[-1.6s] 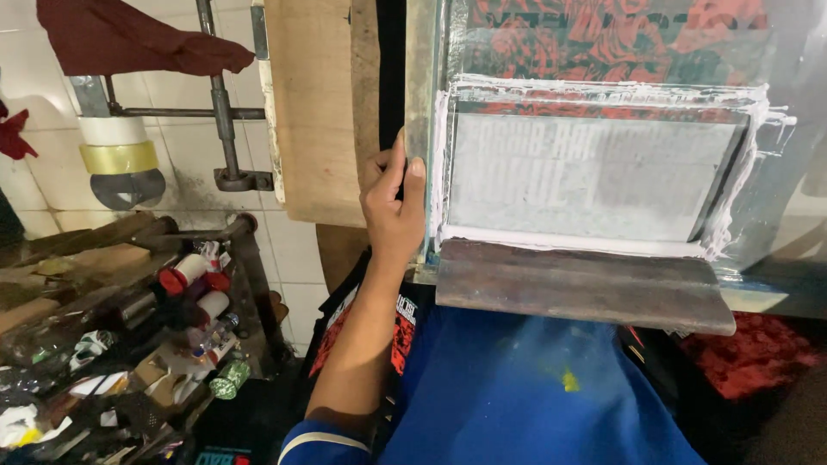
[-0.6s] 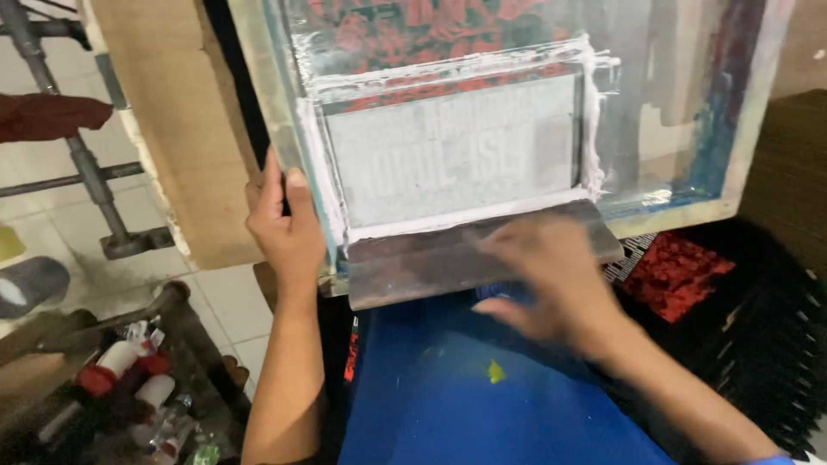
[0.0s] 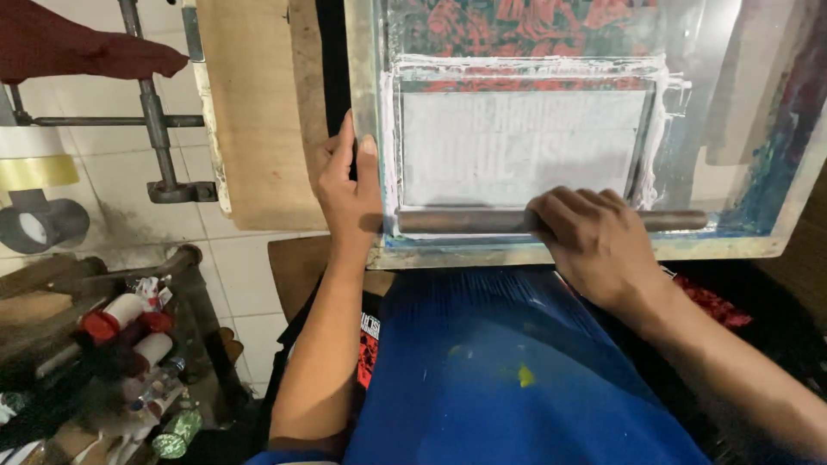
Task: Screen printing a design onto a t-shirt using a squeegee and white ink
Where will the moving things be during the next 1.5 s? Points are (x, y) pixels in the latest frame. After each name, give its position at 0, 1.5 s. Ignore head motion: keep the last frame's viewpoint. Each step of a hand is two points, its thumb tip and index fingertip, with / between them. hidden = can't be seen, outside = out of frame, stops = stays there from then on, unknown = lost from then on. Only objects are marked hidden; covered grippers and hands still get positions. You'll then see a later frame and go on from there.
brown wooden squeegee: (553, 221) (556, 156)
right hand: (530, 232)/(538, 220) (558, 151)/(531, 161)

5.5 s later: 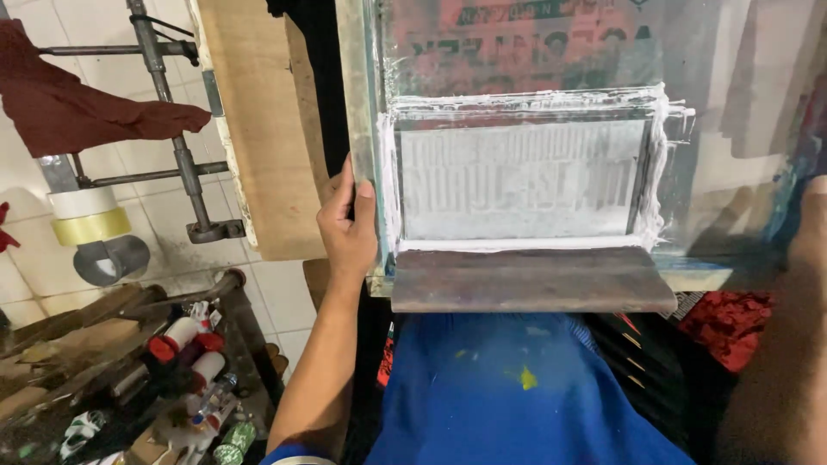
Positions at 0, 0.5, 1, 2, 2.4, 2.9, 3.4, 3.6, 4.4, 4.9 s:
screen printing frame: (594, 98) (577, 100) (575, 101) (579, 99) stops

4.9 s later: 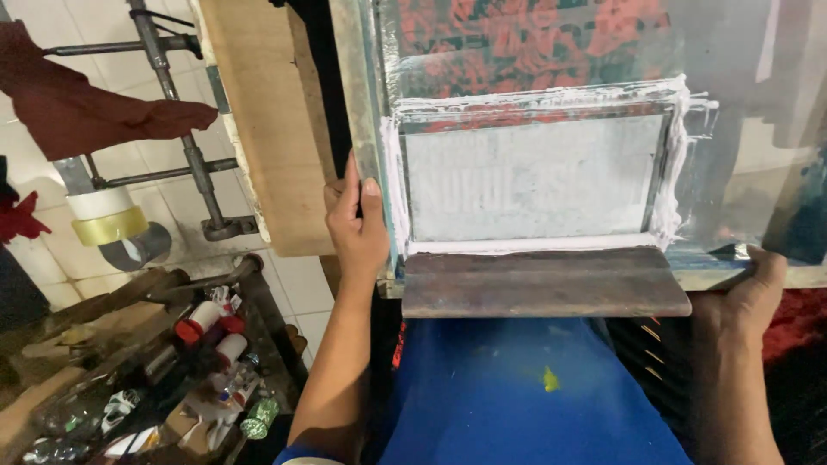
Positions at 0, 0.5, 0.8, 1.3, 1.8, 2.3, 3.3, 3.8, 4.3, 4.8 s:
screen printing frame: (610, 96) (599, 99) (599, 98) (602, 96) (602, 97) (610, 95) (609, 94) (605, 92) (598, 99) (592, 106)
brown wooden squeegee: (544, 283) (544, 283) (544, 283) (544, 283) (544, 283) (544, 283) (544, 283) (544, 283) (544, 283) (549, 237)
right hand: (745, 248)/(736, 235) (746, 253)/(743, 231) (744, 251)/(741, 232) (744, 249)/(740, 235) (745, 250)/(743, 233) (749, 247)/(743, 235) (751, 245)/(745, 235) (751, 247)/(748, 235) outside/(822, 294) (546, 248)/(545, 225)

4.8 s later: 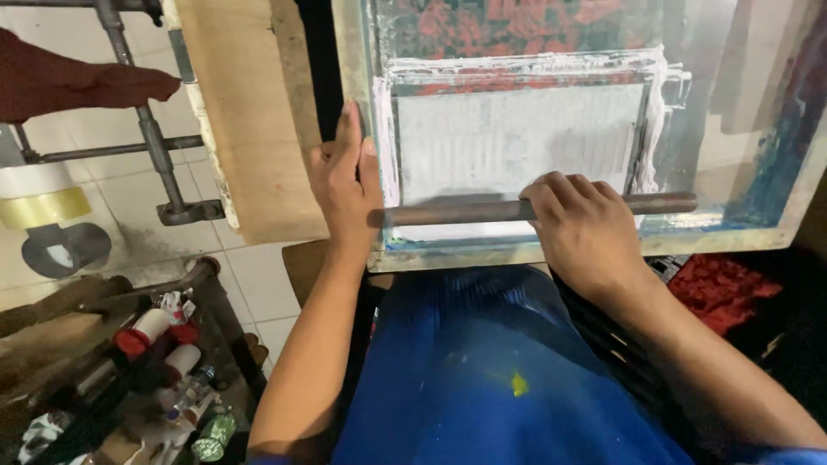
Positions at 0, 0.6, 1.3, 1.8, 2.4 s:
brown wooden squeegee: (536, 209) (547, 145) (556, 80) (546, 199) (544, 187)
right hand: (536, 217)/(536, 194) (530, 141)/(532, 142) (577, 66)/(540, 73) (537, 210)/(531, 201) (546, 184)/(520, 176)

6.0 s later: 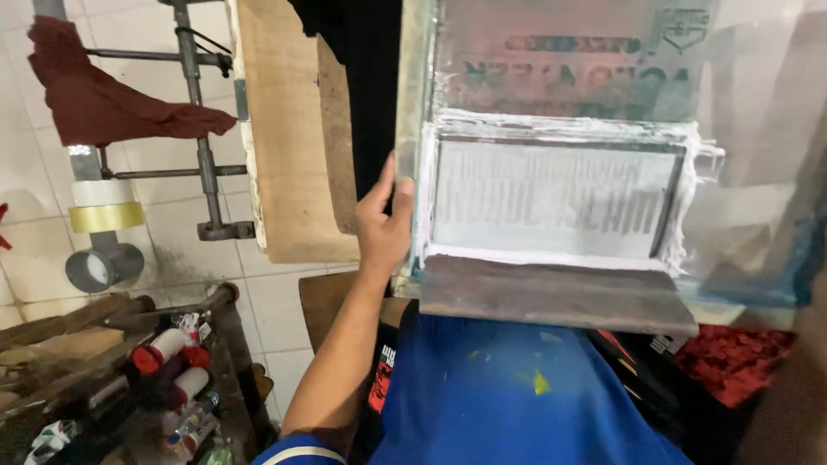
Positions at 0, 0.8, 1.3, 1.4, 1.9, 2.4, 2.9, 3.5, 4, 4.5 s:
screen printing frame: (627, 129) (594, 130) (597, 132) (597, 131) (584, 123) (575, 121) (582, 124) (591, 123) (601, 125) (601, 122)
left hand: (407, 184)/(394, 155) (397, 193)/(381, 167) (403, 194)/(382, 167) stops

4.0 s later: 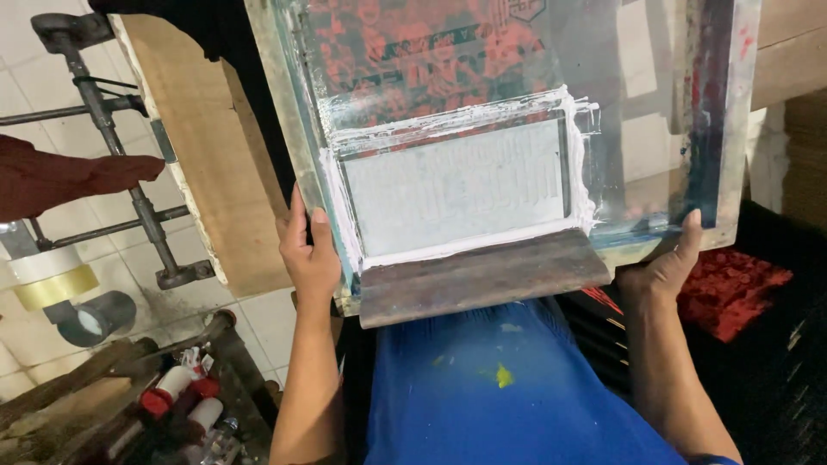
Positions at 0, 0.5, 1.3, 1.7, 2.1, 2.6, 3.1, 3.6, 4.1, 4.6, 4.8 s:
right hand: (694, 213)/(664, 202) (665, 222)/(653, 214) (664, 221)/(653, 221) (660, 222)/(647, 216) (659, 222)/(642, 209) (661, 221)/(646, 213) (661, 221)/(648, 215) (666, 219)/(651, 218) stops

